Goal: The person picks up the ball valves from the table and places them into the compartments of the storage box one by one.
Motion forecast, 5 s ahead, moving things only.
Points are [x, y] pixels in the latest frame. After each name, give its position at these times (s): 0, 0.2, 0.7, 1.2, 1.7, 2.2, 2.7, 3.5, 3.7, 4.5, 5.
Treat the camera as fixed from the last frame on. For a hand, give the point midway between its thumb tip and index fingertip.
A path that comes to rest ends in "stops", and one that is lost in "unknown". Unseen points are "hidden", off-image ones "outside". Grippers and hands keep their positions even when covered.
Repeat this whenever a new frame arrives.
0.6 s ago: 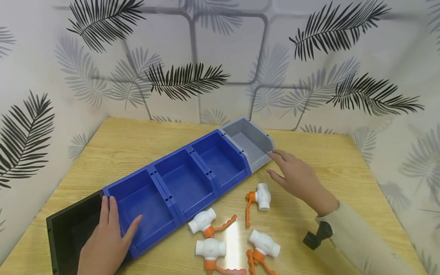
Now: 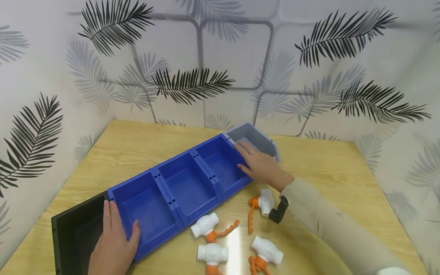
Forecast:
black, blue and gray five-compartment storage box: [187, 187] [186, 187] [187, 186] [193, 180] [205, 172] [215, 165] [228, 160] [237, 152] [238, 148] stops
left hand: [133, 206] [131, 206] [131, 203] [138, 190] [152, 174] [165, 160] [181, 149] [191, 139] [192, 136] stops
right hand: [236, 154] [235, 153] [236, 153] [243, 154] [255, 154] [266, 154] [279, 155] [285, 149] [284, 146] stops

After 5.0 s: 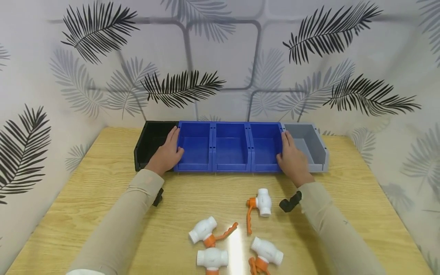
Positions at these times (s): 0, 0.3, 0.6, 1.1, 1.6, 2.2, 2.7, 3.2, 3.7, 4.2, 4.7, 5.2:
left hand: [185, 138] [186, 138] [173, 128] [143, 126] stops
right hand: [278, 143] [278, 143] [276, 143] [273, 180] [255, 217] [249, 218] [252, 216] [259, 217] [263, 212] [266, 208] [269, 215] [273, 213]

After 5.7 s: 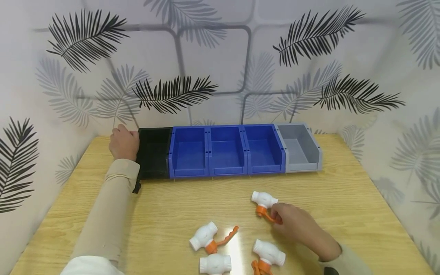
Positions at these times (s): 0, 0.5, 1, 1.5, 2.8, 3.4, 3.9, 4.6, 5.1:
white ball valve with orange handle: [263, 203] [264, 200] [283, 171] [297, 145] [289, 143] stops
right hand: [272, 215] [270, 211] [284, 187] [295, 160] [285, 152] [285, 153] [285, 155] [285, 151] [259, 181]

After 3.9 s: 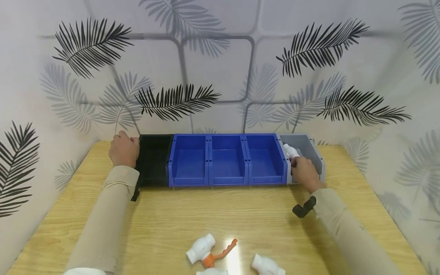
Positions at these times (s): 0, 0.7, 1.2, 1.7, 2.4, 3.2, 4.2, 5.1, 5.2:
white ball valve with orange handle: [203, 252] [203, 252] [203, 252] [203, 252] [204, 252] [204, 252] [205, 246] [214, 224] [219, 214]
right hand: [287, 164] [288, 160] [260, 192] [238, 225] [227, 244] [228, 246] [229, 242] [232, 225] [236, 218]

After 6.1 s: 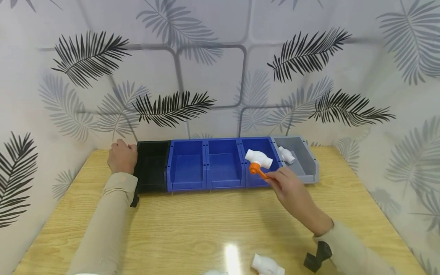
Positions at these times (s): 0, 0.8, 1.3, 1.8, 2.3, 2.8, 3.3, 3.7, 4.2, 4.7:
right hand: [264, 176] [258, 165] [255, 166] [254, 169] [251, 166] stops

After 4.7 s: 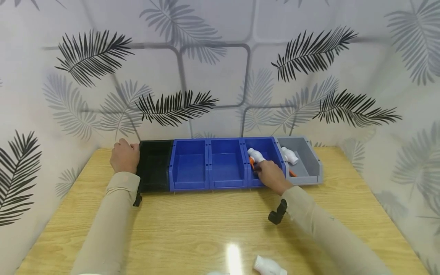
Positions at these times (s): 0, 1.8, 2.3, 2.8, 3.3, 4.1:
white ball valve with orange handle: [269, 269] [269, 269] [269, 270] [268, 268] [266, 261] [265, 258]
right hand: [253, 167] outside outside outside [279, 274] [276, 269]

